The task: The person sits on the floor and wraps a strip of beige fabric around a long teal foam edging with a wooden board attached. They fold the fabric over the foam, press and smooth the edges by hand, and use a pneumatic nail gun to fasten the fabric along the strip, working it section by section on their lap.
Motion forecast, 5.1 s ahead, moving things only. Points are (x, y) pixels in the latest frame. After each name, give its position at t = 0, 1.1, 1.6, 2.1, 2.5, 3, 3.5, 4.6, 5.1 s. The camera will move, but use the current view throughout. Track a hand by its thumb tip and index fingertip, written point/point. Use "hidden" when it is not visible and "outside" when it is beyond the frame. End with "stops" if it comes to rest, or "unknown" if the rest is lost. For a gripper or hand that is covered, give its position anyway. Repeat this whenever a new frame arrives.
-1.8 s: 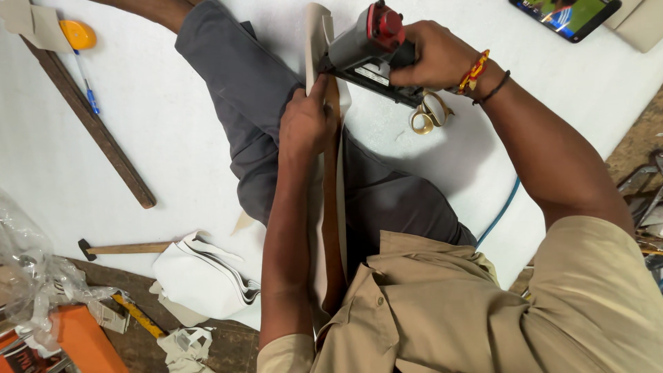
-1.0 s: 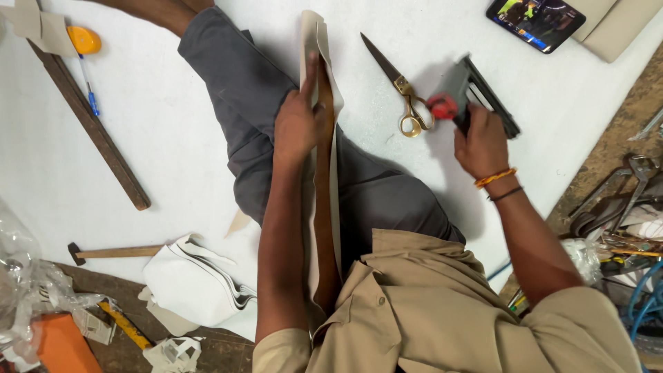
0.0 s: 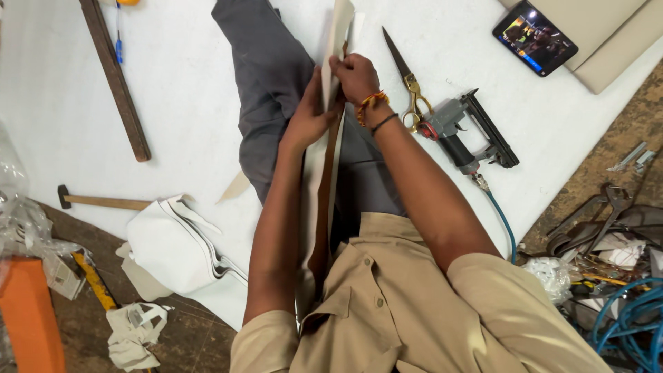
long board wrapped in beige fabric: (324, 150) (324, 154) (326, 150) (320, 153) (325, 152) (328, 156) (330, 155) (304, 133) (300, 124)
grey and red pneumatic nail gun: (464, 130) (464, 130) (464, 130) (464, 130) (464, 130) (466, 122) (382, 59) (473, 142) (459, 143)
left hand: (340, 108)/(317, 58) (341, 129)/(316, 71) (343, 121)/(330, 60) (330, 113)/(323, 64) (336, 110)/(330, 65) (340, 108)/(334, 64) (340, 110)/(337, 70) (309, 67)/(296, 29) (260, 71)/(270, 48)
right hand: (327, 53)/(338, 73) (343, 49)/(338, 79) (349, 50)/(337, 79) (327, 53)/(325, 79) (420, 100)/(428, 110) (466, 152)/(479, 140) (400, 87)/(396, 66) (432, 148)/(433, 140) (305, 73)/(305, 56)

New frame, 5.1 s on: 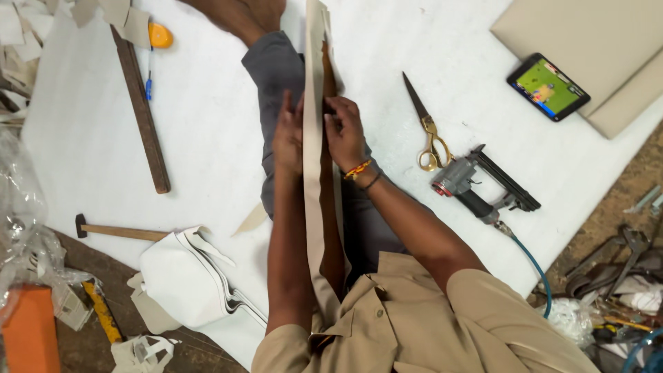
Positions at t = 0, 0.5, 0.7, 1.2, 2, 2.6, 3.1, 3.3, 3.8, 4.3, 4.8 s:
long board wrapped in beige fabric: (320, 161) (330, 151) (318, 152) (269, 163) (292, 204) (301, 206) (294, 211) (293, 219) (304, 213) (300, 209) (303, 205)
left hand: (284, 111)/(293, 89) (316, 116)/(319, 93) (298, 123)/(307, 97) (244, 147)/(252, 117) (266, 153)/(273, 130) (280, 149)/(282, 132) (279, 161)/(277, 145) (275, 172)/(278, 155) (268, 169)/(269, 152) (259, 169)/(284, 142) (282, 161)/(288, 137)
right hand: (327, 113)/(328, 98) (336, 95)/(336, 113) (319, 113)/(324, 112) (270, 135)/(275, 107) (291, 146)/(294, 128) (309, 184)/(305, 164) (301, 198)/(298, 179) (298, 210)/(297, 186) (300, 182)/(273, 179) (293, 170)/(288, 169) (305, 153)/(294, 157)

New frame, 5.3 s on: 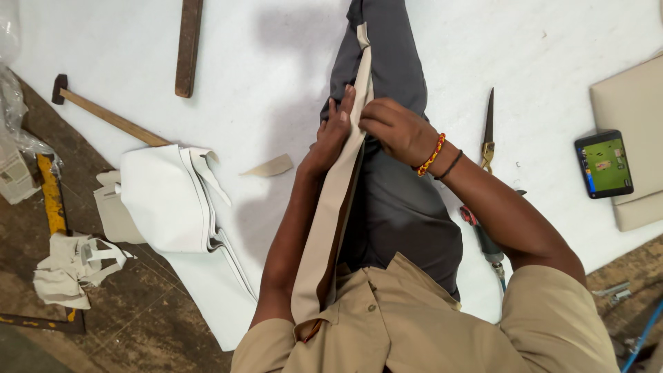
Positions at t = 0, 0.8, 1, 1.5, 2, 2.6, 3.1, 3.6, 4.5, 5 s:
grey and red pneumatic nail gun: (491, 226) (491, 226) (491, 226) (491, 226) (498, 224) (507, 185) (397, 125) (398, 124) (490, 224) (491, 223)
left hand: (346, 116)/(350, 91) (344, 102)/(345, 81) (354, 109)/(355, 80) (353, 111)/(351, 79) (343, 123)/(339, 84) (342, 120)/(341, 79) (336, 125)/(333, 84) (334, 125)/(332, 83) (307, 137)/(320, 117) (307, 149)/(338, 125)
right hand: (375, 127)/(362, 122) (375, 122)/(372, 122) (376, 123)/(372, 121) (369, 152)/(356, 125) (481, 227)/(506, 224) (503, 206)/(513, 172) (404, 140)/(403, 134) (397, 137)/(404, 142) (465, 222)/(481, 213) (349, 176)/(338, 133)

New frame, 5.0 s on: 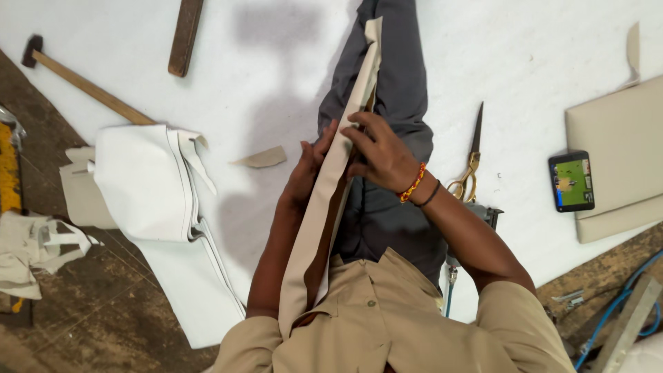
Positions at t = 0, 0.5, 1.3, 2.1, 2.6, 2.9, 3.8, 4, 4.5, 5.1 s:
long board wrapped in beige fabric: (331, 176) (344, 173) (344, 168) (334, 165) (335, 162) (331, 166) (323, 169) (322, 171) (321, 172) (319, 177)
grey and red pneumatic nail gun: (472, 228) (472, 228) (472, 228) (472, 228) (472, 228) (472, 228) (478, 233) (463, 233) (506, 223) (408, 153)
left hand: (305, 142)/(336, 122) (335, 160)/(344, 127) (327, 159)/(344, 127) (336, 182)/(333, 112) (330, 181)/(345, 113) (338, 176)/(333, 112) (332, 143)/(325, 106) (332, 144)/(322, 108) (328, 145)/(321, 108) (324, 150)/(320, 108)
right hand: (346, 172)/(342, 129) (356, 172)/(349, 148) (367, 152)/(360, 149) (358, 160)/(350, 148) (362, 152)/(358, 142) (356, 156)/(350, 142) (462, 218)/(467, 219) (432, 250)/(452, 248) (486, 240)/(493, 225) (399, 173)/(391, 159)

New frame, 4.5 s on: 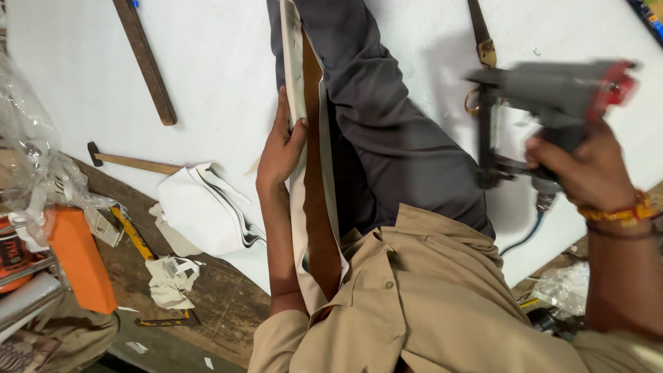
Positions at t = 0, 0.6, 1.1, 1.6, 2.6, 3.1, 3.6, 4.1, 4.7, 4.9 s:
long board wrapped in beige fabric: (312, 150) (311, 156) (310, 151) (316, 160) (311, 164) (315, 164) (318, 160) (312, 172) (106, 138) (269, 17)
grey and red pneumatic nail gun: (544, 116) (350, 102) (366, 102) (541, 136) (532, 130) stops
left hand: (302, 122)/(283, 88) (303, 128)/(282, 90) (301, 124)/(282, 86) (275, 156)/(293, 126) (290, 183)/(294, 146) (304, 185)/(298, 147) (335, 200)/(302, 148) (273, 229)/(318, 193) (97, 141)/(41, 117) outside
right hand: (530, 145)/(538, 122) (366, 123)/(358, 109) (375, 125)/(372, 87) (516, 157)/(542, 138) (323, 172)/(322, 141) (327, 182)/(316, 183) (340, 188)/(336, 170) (338, 186)/(281, 168) (248, 160)/(222, 143) (321, 115)/(327, 52)

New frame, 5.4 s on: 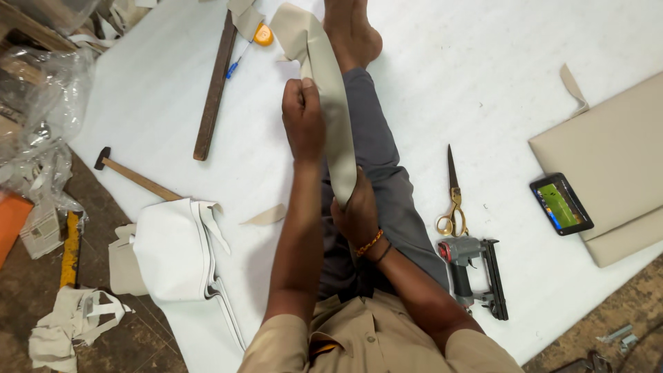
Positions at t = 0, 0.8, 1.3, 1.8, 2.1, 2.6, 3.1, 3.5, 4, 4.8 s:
long board wrapped in beige fabric: (334, 116) (324, 127) (326, 132) (364, 129) (371, 129) (373, 125) (399, 133) (391, 136) (385, 141) (413, 148)
left hand: (306, 77)/(311, 98) (284, 77)/(292, 91) (277, 77)/(291, 93) (344, 71)/(359, 80) (355, 72)/(368, 81) (369, 63)/(376, 85) (393, 69)/(389, 90) (389, 67)/(390, 87) (385, 64)/(384, 85) (432, 62)/(424, 77)
right hand: (337, 196)/(355, 167) (328, 53)/(309, 61) (326, 56)/(307, 81) (382, 71)/(369, 66) (369, 157)/(386, 123) (357, 109)/(405, 61) (445, 48)/(406, 48) (424, 50)/(428, 19) (411, 83)/(414, 62) (458, 285)/(479, 284)

